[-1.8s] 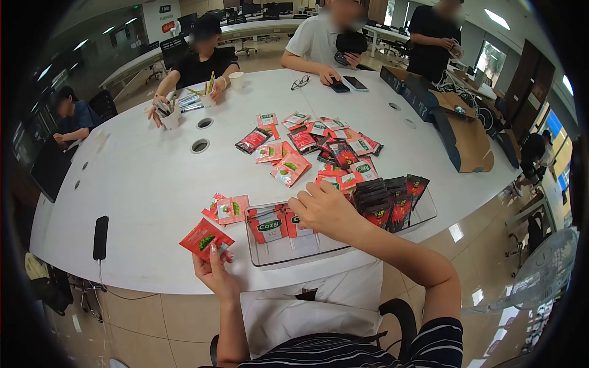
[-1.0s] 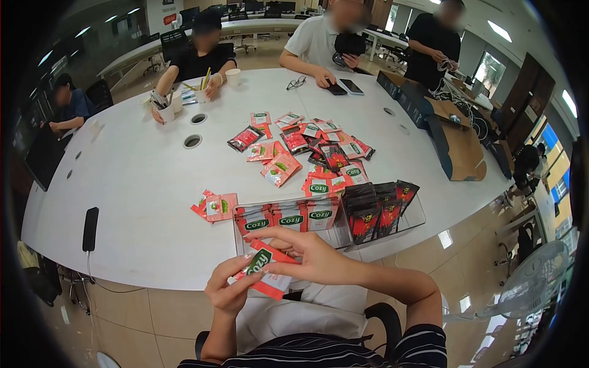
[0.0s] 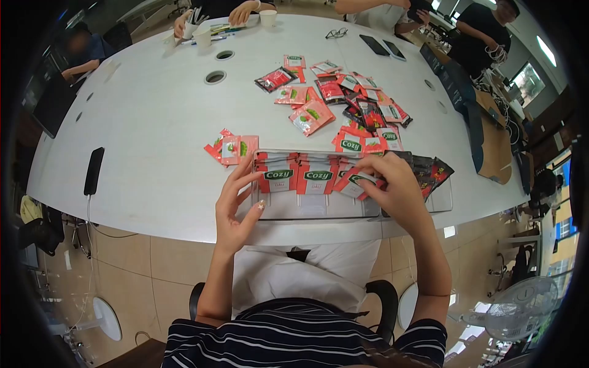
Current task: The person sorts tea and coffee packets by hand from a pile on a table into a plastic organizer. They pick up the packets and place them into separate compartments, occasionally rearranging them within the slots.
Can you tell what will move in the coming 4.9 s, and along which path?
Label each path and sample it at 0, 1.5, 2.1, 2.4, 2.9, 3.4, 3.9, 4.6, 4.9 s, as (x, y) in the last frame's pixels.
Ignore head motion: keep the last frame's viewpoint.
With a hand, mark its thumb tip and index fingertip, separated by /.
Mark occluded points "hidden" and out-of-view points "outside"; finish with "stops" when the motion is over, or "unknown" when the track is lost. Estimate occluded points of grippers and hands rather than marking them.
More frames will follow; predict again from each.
red Cozy tea packet: (317, 179) (317, 199) (317, 197) (318, 197) (316, 193) (315, 194) (318, 176) (341, 172) (341, 172)
left hand: (262, 205)/(259, 173) (260, 199)/(260, 175) (256, 199)/(257, 179) (256, 199)/(257, 179) (256, 197)/(256, 176) (255, 199)/(256, 180) (255, 198)/(257, 180) (252, 190)/(244, 180) (289, 225)/(245, 158)
right hand: (364, 184)/(361, 166) (317, 219)/(321, 191) (321, 209)/(319, 181) (327, 222)/(328, 202) (324, 228)/(324, 213) (315, 234)/(318, 218) (312, 216)/(319, 190) (460, 205)/(462, 193) (460, 200)/(458, 187)

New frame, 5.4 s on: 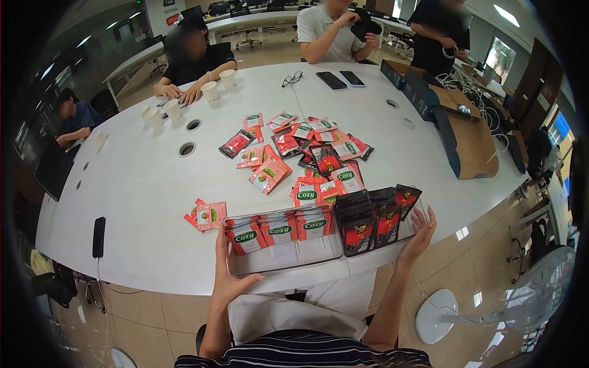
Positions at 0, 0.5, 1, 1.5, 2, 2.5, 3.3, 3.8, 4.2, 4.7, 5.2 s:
pink Cozy tea packet: (212, 215) (212, 215) (222, 200) (269, 167) (275, 169) (268, 156) (261, 156) (264, 149) (273, 185) (220, 141) (221, 152)
pink Cozy tea packet: (270, 175) (270, 175) (270, 175) (270, 175) (283, 174) (273, 160) (266, 158) (275, 158) (285, 197) (237, 164) (228, 177)
pink Cozy tea packet: (250, 157) (250, 157) (250, 157) (250, 157) (250, 157) (250, 157) (258, 155) (285, 156) (307, 196) (278, 224) (237, 240)
left hand: (266, 279)/(220, 225) (227, 258)/(197, 219) (215, 211)/(214, 195) (272, 183)/(269, 158) (272, 186)/(273, 168) (256, 170)/(263, 154) (247, 160)/(245, 151) (260, 159)/(263, 166) (272, 196)/(266, 207) (220, 153)/(214, 143) (219, 167)/(220, 147)
right hand: (432, 223)/(430, 207) (432, 224)/(437, 210) (432, 223)/(435, 209) (431, 224)/(435, 210) (431, 223)/(434, 210) (430, 223)/(433, 210) (429, 222)/(431, 210) (377, 227)/(391, 215) (325, 201)/(331, 199) (297, 232)/(294, 212) (246, 243)/(239, 231)

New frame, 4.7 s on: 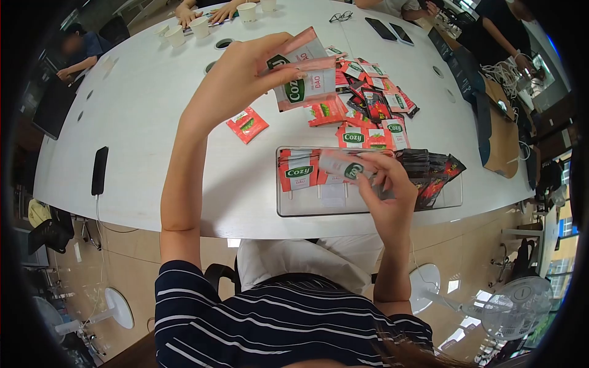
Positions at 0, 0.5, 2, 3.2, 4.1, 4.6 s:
pink Cozy tea packet: (296, 55) (298, 68) (318, 110) (353, 176) (338, 177) (336, 175)
pink Cozy tea packet: (306, 87) (293, 101) (318, 142) (400, 168) (371, 181) (371, 176)
pink Cozy tea packet: (345, 167) (297, 180) (303, 176) stops
left hand: (293, 69)/(284, 56) (288, 86)/(291, 62) (319, 130)/(328, 99) (344, 179)/(355, 171) (333, 178)/(344, 157) (303, 173)/(335, 133)
right hand: (363, 180)/(369, 157) (300, 183)/(296, 168) (357, 172)/(382, 144) (411, 177)/(416, 160) (343, 225)/(348, 195) (343, 218)/(345, 190)

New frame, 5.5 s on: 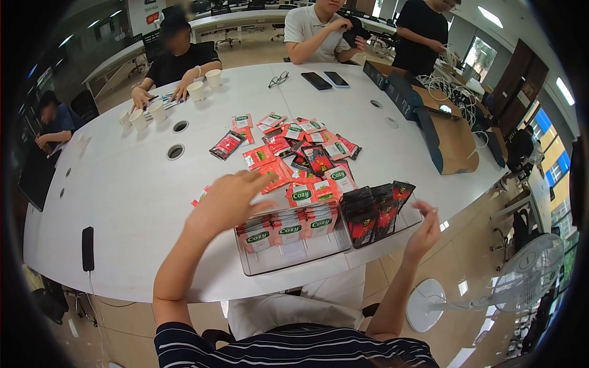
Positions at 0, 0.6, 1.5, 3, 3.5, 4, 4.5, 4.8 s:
pink Cozy tea packet: hidden hidden (272, 176) (272, 200) stops
pair of red Cozy tea packets: (267, 167) (267, 167) (267, 167) (268, 165) (263, 160) (258, 155) (262, 159) (250, 148)
left hand: (273, 205)/(273, 176) (274, 196)/(274, 167) (252, 172)/(256, 164) (276, 179)/(272, 152) (266, 170)/(271, 151) (266, 167)/(268, 148) (256, 164)/(264, 147) (244, 150)/(243, 140)
right hand: (432, 208)/(419, 201) (424, 206)/(414, 197) (430, 210)/(417, 203) (442, 222)/(431, 206) (442, 223)/(430, 208) (440, 220)/(428, 207) stops

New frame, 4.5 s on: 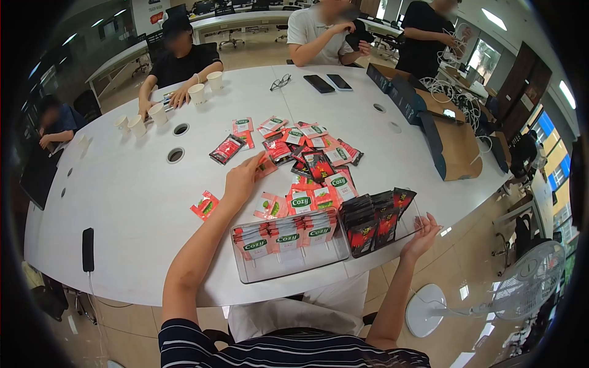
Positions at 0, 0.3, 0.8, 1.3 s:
pair of red Cozy tea packets: (260, 166) (248, 155) (244, 155) (246, 160)
left hand: (255, 170)/(263, 153) (243, 155)/(242, 145) (242, 153)/(241, 148) (250, 156)/(244, 151)

